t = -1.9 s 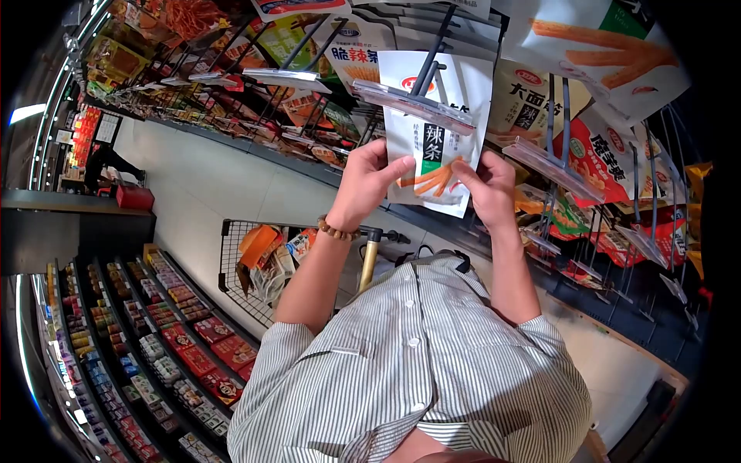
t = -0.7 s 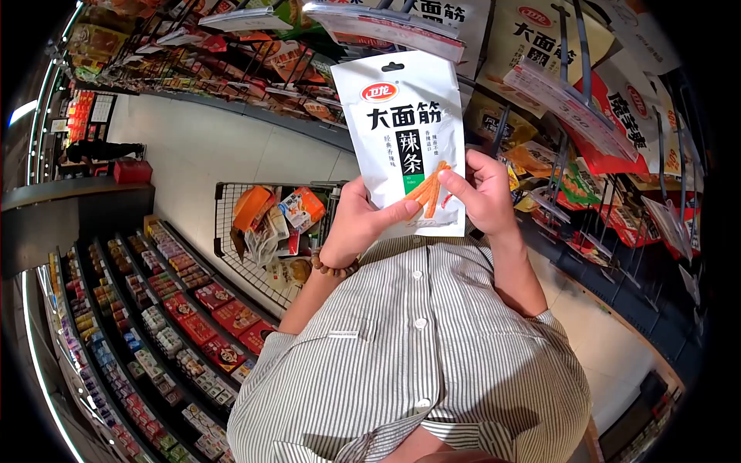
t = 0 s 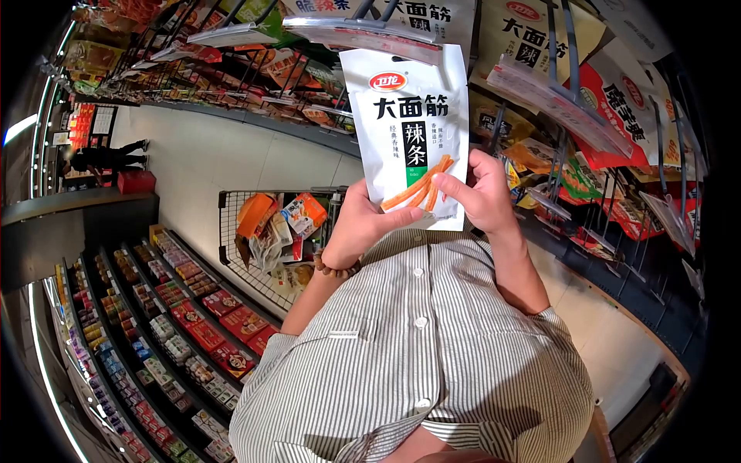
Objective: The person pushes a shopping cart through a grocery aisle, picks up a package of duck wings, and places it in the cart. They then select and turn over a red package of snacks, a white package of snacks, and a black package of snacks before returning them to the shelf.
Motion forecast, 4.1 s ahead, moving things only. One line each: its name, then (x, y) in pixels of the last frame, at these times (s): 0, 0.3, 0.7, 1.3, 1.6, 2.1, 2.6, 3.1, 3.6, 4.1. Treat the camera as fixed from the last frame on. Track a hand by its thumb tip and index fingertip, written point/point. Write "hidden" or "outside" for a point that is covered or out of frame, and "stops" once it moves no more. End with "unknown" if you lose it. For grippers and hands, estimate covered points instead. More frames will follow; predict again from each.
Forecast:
white spicy strip snack packet: (410, 139) (409, 136) (409, 130) (416, 129) (422, 127) (424, 119) (409, 126) (430, 141) (444, 143) (452, 143)
left hand: (419, 210)/(411, 180) (418, 209)/(411, 179) (421, 202)/(412, 172) (424, 207)/(415, 174) (434, 204)/(423, 172) (428, 185)/(385, 145) (419, 175)/(419, 159) (427, 190)/(434, 174) (436, 187)/(444, 172) (441, 183)/(449, 170)
right hand: (435, 181)/(436, 169) (435, 177)/(436, 164) (440, 183)/(436, 164) (445, 181)/(441, 165) (450, 185)/(447, 163) (458, 179)/(456, 161) (441, 205)/(439, 166) (464, 173)/(458, 152) (477, 168)/(472, 156) (483, 167)/(478, 156)

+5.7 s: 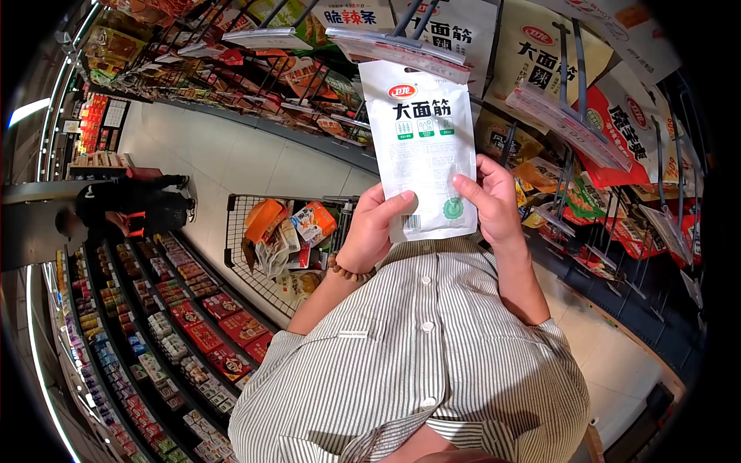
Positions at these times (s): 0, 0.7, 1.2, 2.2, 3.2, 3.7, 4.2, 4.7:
white spicy strip snack packet: (421, 150) (415, 143) (453, 142) (439, 121) (452, 65) (462, 63) (466, 69) (466, 69)
wire shopping cart with groceries: (284, 243) (284, 243) (284, 243) (284, 243) (284, 243) (267, 247) (236, 237) (211, 224)
left hand: (408, 195)/(419, 179) (415, 195)/(422, 178) (457, 223)/(444, 165) (444, 203)/(429, 150) (420, 176)/(400, 130) (379, 204)/(359, 182) (355, 198)/(335, 174) (326, 188)/(306, 163)
right hand: (456, 180)/(450, 164) (438, 198)/(450, 158) (465, 180)/(457, 171) (463, 163)/(447, 157) (477, 117)/(473, 110) (482, 125)/(488, 111) (467, 136)/(471, 129) (351, 125)/(354, 111)

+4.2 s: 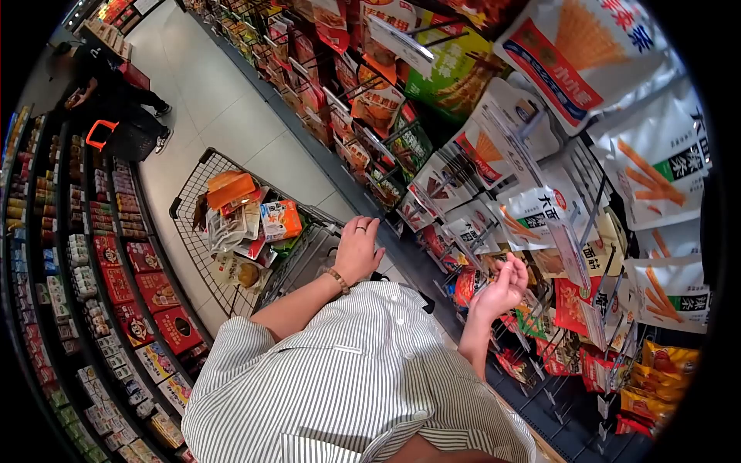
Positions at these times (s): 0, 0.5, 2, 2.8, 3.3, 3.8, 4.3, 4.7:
wire shopping cart with groceries: (248, 231) (225, 202) (225, 166) (200, 112) stops
left hand: (381, 252)/(376, 222) (358, 228)/(353, 194) (341, 197)/(337, 161) (313, 151)/(315, 130) (321, 138)/(326, 127) (329, 140)/(338, 128) (328, 118)/(328, 107) (324, 116)/(326, 103)
right hand: (512, 264)/(516, 259) (444, 208)/(452, 197) (406, 139)/(426, 121) (348, 137)/(379, 117) (330, 147)/(363, 115) (338, 142)/(367, 105) (334, 133)/(366, 95) (327, 132)/(358, 90)

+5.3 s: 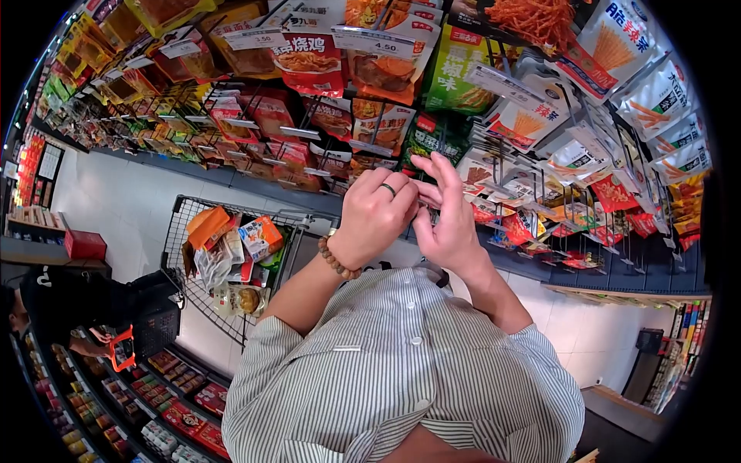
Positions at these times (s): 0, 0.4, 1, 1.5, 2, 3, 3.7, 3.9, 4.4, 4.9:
black snack packet with flame lettering: (523, 21) (523, 21) (523, 21) outside outside (534, 73) (534, 125) (525, 129) (519, 138) (525, 146)
left hand: (410, 203)/(412, 191) (398, 195)/(398, 188) (394, 173)/(395, 159) (493, 10)/outside (519, 2)/outside (530, 137)/(511, 97) (523, 203)/(506, 145) (511, 204)/(496, 151) (510, 222)/(494, 165) (520, 233)/(506, 177)
right hand: (424, 210)/(437, 154) (422, 209)/(436, 148) (492, 148)/(511, 116) (563, 45)/(590, 31) (558, 33)/(566, 20) (566, 160)/(560, 126) (549, 199)/(546, 173) (541, 200)/(538, 178) (533, 212)/(531, 185) (538, 219)/(535, 191)

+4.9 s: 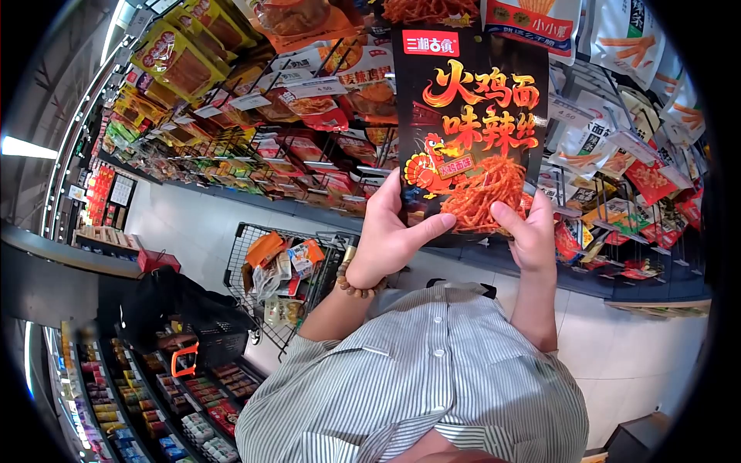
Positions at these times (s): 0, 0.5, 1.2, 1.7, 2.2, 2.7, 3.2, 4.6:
black snack packet with flame lettering: (470, 133) (474, 135) (496, 121) (399, 113) (427, 136) (424, 138) hidden hidden
left hand: (456, 221)/(436, 167) (458, 221)/(438, 167) (439, 202)/(399, 145) (438, 231)/(441, 178) (395, 199)/(435, 180) (383, 187)/(428, 169) unknown
right hand: (496, 206)/(495, 178) (498, 207)/(496, 179) (509, 206)/(509, 181) (433, 277)/(443, 196) (482, 219)/(501, 179) (475, 216)/(495, 173) unknown

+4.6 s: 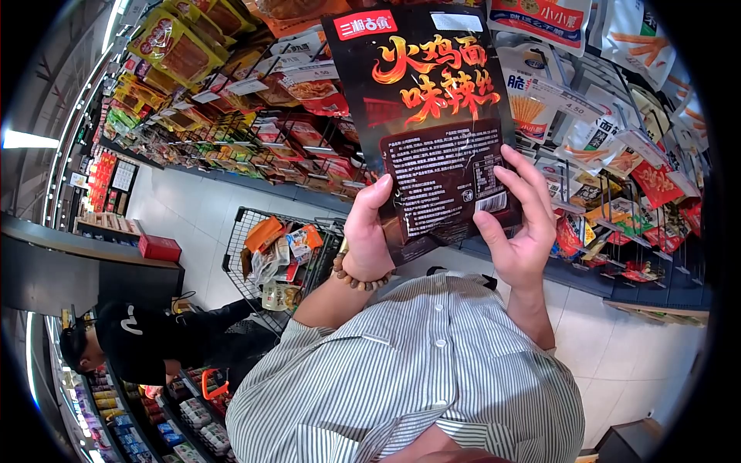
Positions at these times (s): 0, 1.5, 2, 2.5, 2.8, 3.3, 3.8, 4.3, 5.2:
black snack packet with flame lettering: hidden (426, 132) (426, 132) (425, 132) (425, 132) (421, 133) (419, 129) (410, 120) (455, 83)

